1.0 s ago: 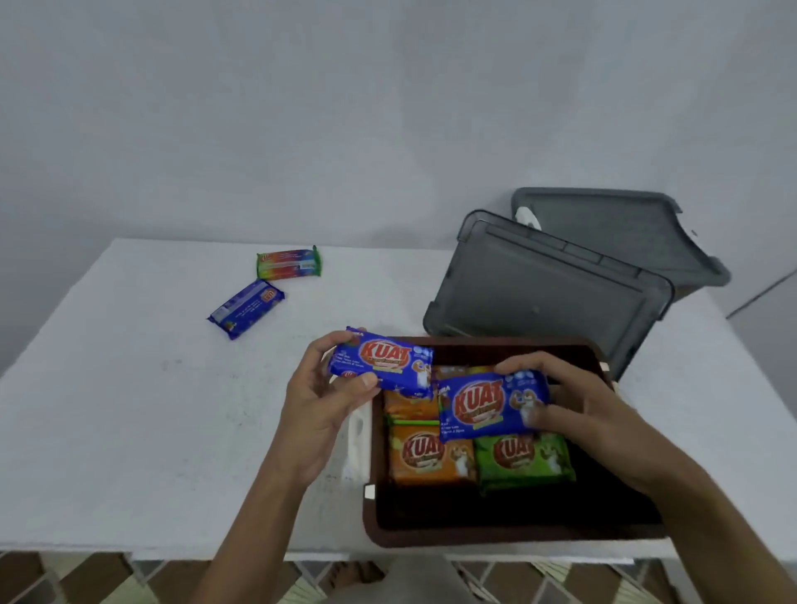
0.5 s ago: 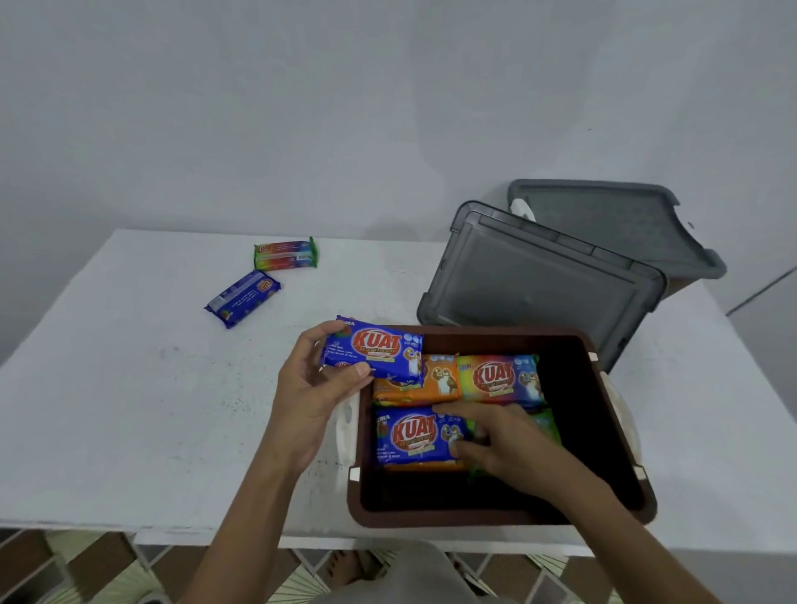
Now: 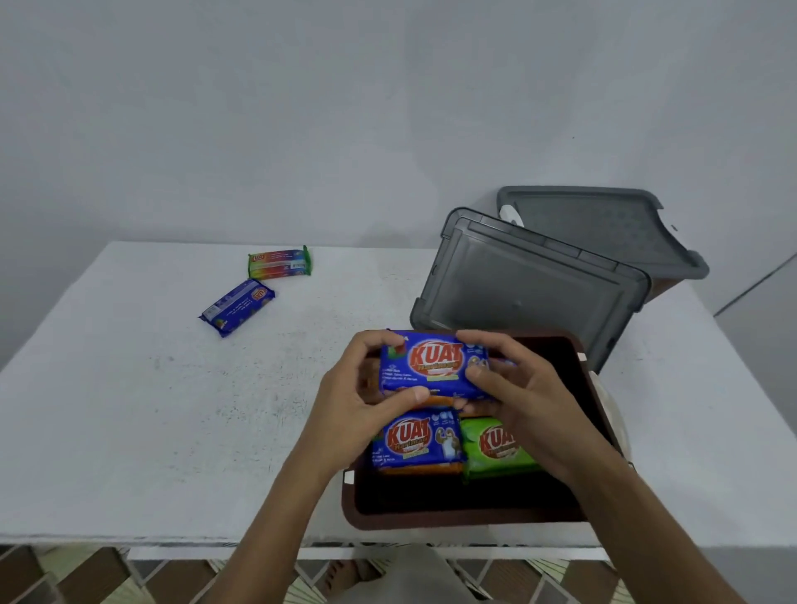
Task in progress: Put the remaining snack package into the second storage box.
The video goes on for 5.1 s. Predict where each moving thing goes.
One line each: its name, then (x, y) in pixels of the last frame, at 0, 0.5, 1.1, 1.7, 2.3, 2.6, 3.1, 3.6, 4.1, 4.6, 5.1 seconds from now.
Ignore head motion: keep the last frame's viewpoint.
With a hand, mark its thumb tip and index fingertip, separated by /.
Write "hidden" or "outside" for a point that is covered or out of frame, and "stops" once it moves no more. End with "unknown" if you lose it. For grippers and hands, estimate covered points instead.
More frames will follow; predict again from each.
blue snack package: (433, 364) (504, 431) (497, 439) (497, 439) (497, 439) (497, 439) (497, 439) hidden hidden hidden hidden
blue snack package: (237, 306) (237, 306) (237, 306) (236, 298) (238, 308) (239, 305) (332, 323) (357, 343) (446, 373) (502, 430) (492, 431)
rainbow snack package: (279, 263) (279, 263) (279, 263) (279, 263) (279, 269) (325, 258) (439, 373) (414, 429) (422, 436) stops
left hand: (424, 384)/(400, 341) (386, 376)/(386, 354) (382, 375)/(378, 355) (238, 319)/(223, 299) (246, 326)/(222, 301) (237, 316)/(216, 293) (358, 350)/(310, 284) (381, 365)/(335, 308) (466, 405)/(427, 327) (411, 382)/(397, 345) (408, 382)/(400, 350)
right hand: (471, 367)/(458, 338) (530, 434)/(516, 405) (477, 361)/(482, 341) (291, 272)/(287, 248) (288, 275)/(298, 267) (337, 246)/(333, 236) (468, 364)/(452, 348) (425, 415)/(415, 388) (489, 369)/(477, 341) (524, 426)/(518, 400) (506, 427)/(506, 385)

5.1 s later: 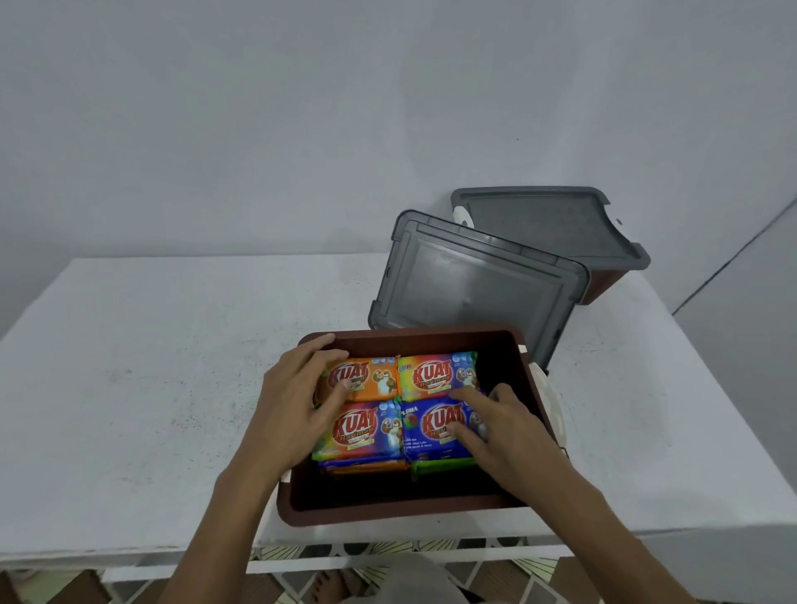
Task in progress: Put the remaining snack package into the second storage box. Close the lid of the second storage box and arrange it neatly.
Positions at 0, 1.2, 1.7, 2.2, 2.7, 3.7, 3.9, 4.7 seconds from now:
gray box lid: (478, 289) (463, 266) (418, 401) (417, 406) (416, 407) (486, 376) (545, 360) (573, 338)
brown storage box: (417, 425) (417, 425) (417, 425) (417, 425) (420, 442) (491, 405) (550, 386) (571, 370)
left hand: (351, 380)/(345, 350) (322, 221)/(361, 263) (309, 386)/(306, 354) (305, 401)/(275, 378) (307, 409)/(288, 384) (384, 372)/(382, 348) (457, 356)/(448, 328) (491, 335)/(487, 302)
right hand: (447, 420)/(450, 380) (588, 282)/(547, 311) (527, 377)/(521, 354) (528, 387)/(538, 352) (527, 395)/(540, 364) (588, 351)/(586, 328) (648, 330)/(641, 315) (677, 323)/(679, 314)

